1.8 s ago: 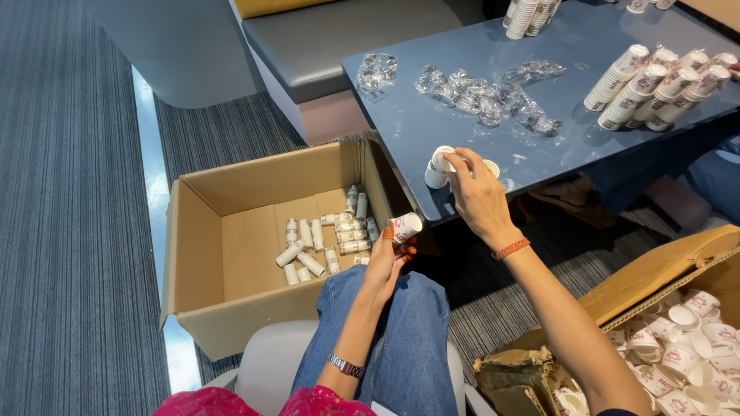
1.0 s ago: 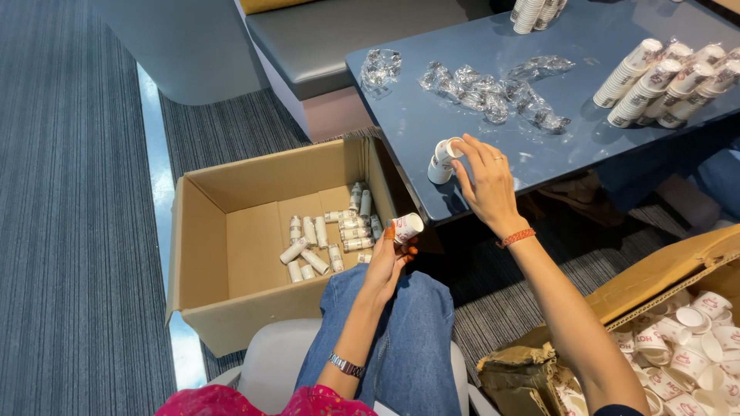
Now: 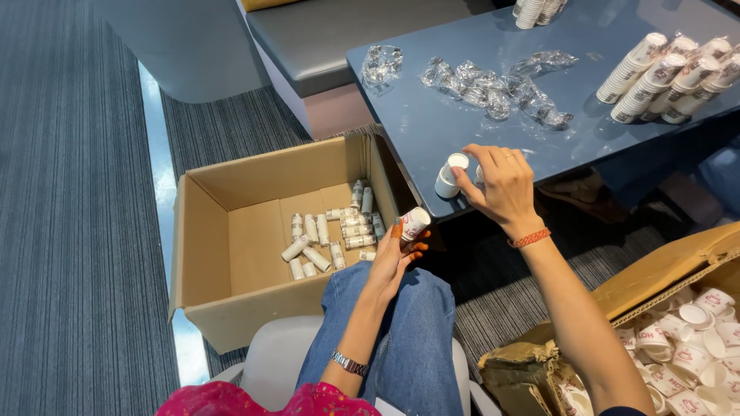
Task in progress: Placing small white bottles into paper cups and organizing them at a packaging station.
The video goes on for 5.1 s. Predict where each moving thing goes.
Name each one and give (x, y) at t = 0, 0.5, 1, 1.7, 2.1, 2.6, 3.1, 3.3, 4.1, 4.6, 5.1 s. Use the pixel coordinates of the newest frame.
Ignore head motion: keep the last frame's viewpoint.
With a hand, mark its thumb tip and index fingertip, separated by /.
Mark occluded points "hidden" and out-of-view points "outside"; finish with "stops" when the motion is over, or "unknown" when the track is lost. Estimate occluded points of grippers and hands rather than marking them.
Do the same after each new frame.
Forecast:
white paper cup with red print: (415, 222) (417, 221) (458, 159) (455, 167) hidden hidden hidden hidden hidden hidden hidden
white paper cup with red print: hidden hidden (414, 225) (413, 222) (449, 167) stops
short stack of white paper cups: (482, 174) (482, 174) (482, 174) (482, 174) (482, 174) (482, 174) (482, 174) (481, 171) (413, 229) (394, 255) (390, 270)
left hand: (397, 222)/(417, 222) (396, 216)/(422, 227) (397, 220)/(420, 226) (397, 221)/(418, 223) (394, 224)/(418, 225) (427, 269)/(432, 268) (439, 301)/(440, 283) (440, 302)/(441, 289) (401, 253)/(422, 252) (397, 249)/(406, 241) (388, 268)/(396, 257)
right hand: (455, 169)/(469, 152) (412, 221)/(424, 204) (452, 164)/(472, 147) (414, 224)/(423, 194) (437, 178)/(457, 158) (442, 178)/(456, 153) (488, 164)/(499, 141) (478, 182)/(490, 148) (414, 237)/(432, 204) (401, 261)/(403, 228) (433, 198)/(444, 174)

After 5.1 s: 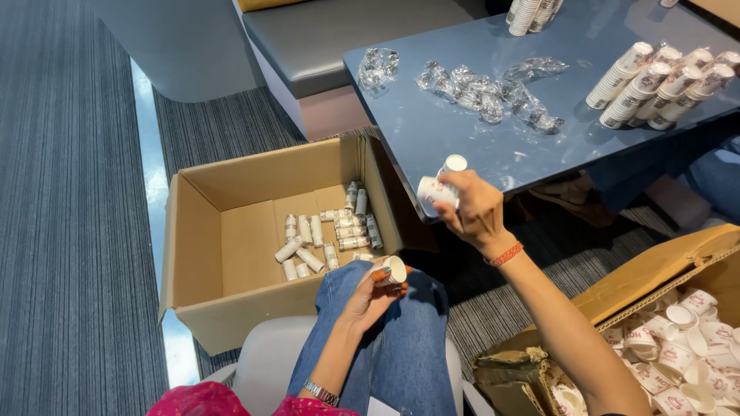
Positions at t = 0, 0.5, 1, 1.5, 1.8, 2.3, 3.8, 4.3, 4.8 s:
short stack of white paper cups: (390, 272) (383, 285) (381, 287) (381, 292) (377, 286) (384, 292) stops
white paper cup with red print: hidden hidden hidden hidden (383, 270) (392, 265) (481, 153) (465, 156) (456, 166)
left hand: (386, 269)/(394, 258) (380, 284)/(388, 270) (374, 288)/(383, 265) (369, 287)/(386, 281) (364, 284)/(383, 281) (372, 284)/(387, 267) (374, 283)/(390, 283) stops
right hand: (433, 200)/(445, 176) (463, 161)/(491, 137) (377, 288)/(377, 256) (380, 306)/(376, 270) (380, 290)/(375, 254) (387, 287)/(383, 254) (476, 161)/(486, 141) (464, 164)/(477, 151) (413, 224)/(423, 194)

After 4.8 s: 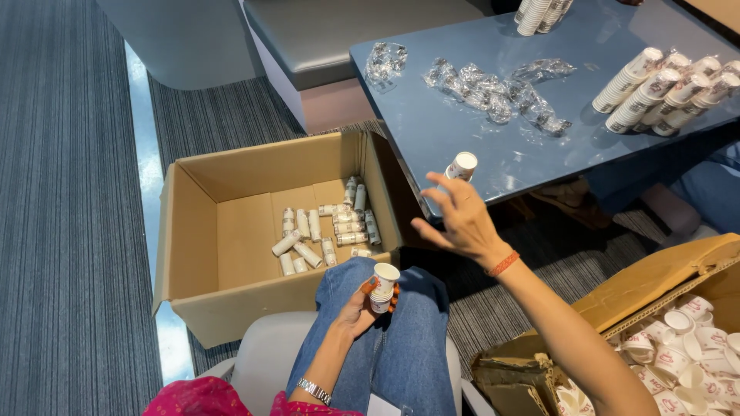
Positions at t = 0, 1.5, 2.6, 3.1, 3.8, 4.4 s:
white paper cup with red print: (385, 277) (474, 154) (465, 164) (465, 164) hidden hidden
white paper cup with red print: hidden hidden hidden (384, 287) (455, 164) (466, 164)
right hand: (417, 222)/(429, 192) (465, 165)/(480, 140) (381, 305)/(378, 269) (384, 307)/(375, 279) (455, 183)/(461, 162) (453, 180)/(473, 156)

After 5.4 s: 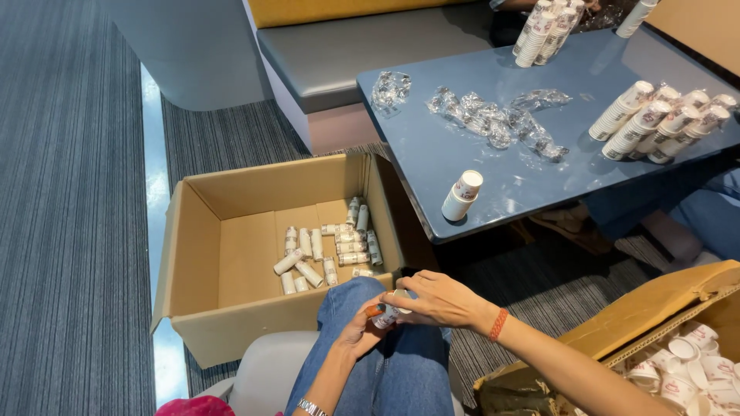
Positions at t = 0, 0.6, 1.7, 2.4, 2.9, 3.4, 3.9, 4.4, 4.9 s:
short stack of white paper cups: (386, 314) (389, 311) (385, 311) (383, 309) (385, 306) (387, 304) (386, 303) (403, 258) (485, 177)
white paper cup with red print: hidden (467, 203) (474, 183) (474, 183) (474, 183) hidden hidden hidden hidden
white paper cup with red print: hidden hidden hidden (442, 216) (494, 172) (471, 180) (472, 179) (472, 179) hidden
left hand: (381, 306)/(394, 294) (382, 302)/(394, 291) (368, 301)/(386, 291) (374, 299)/(388, 293) (378, 299)/(391, 290) (381, 295)/(394, 288) (369, 294)/(386, 289) (367, 284)/(394, 286) (371, 285)/(396, 287)
right hand: (400, 321)/(385, 294) (461, 219)/(484, 192) (390, 328)/(381, 294) (448, 232)/(437, 209) (487, 187)/(501, 160) (468, 197)/(476, 173) (395, 314)/(379, 283) (413, 268)/(383, 261) (481, 191)/(498, 178)

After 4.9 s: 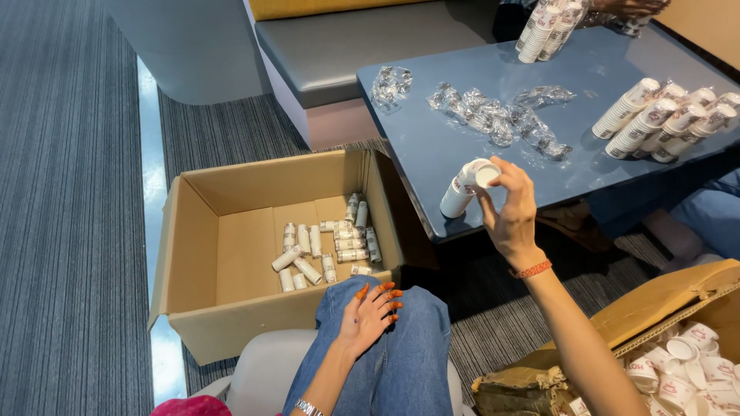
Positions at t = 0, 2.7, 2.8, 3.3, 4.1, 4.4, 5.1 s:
few nested white paper cups: hidden hidden hidden (695, 303) (508, 161) (486, 166) (505, 155)

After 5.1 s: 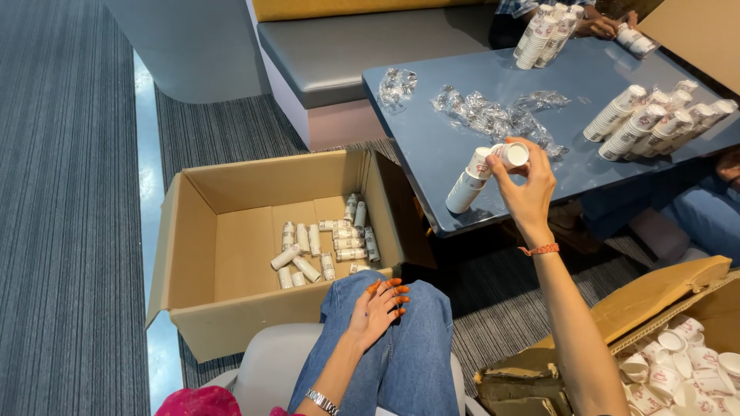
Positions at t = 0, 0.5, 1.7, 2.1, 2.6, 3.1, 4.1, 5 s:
few nested white paper cups: (510, 156) (506, 166) (476, 177) stops
clear plastic sleeve: (490, 117) (490, 117) (490, 117) (490, 117) (506, 122) (576, 188) (397, 242) (542, 142)
left hand: (378, 280)/(400, 282) (378, 279)/(399, 282) (377, 286)/(397, 288) (383, 283)/(404, 286) (388, 283)/(406, 288) (402, 284)/(411, 283) (399, 262)/(402, 253) (481, 166)/(490, 167)
right hand: (490, 157)/(507, 141) (487, 164)/(499, 157) (570, 296)/(584, 250) (484, 173)/(484, 150) (499, 157)/(512, 140) (593, 170)/(619, 159) (419, 264)/(407, 260) (522, 183)/(514, 168)

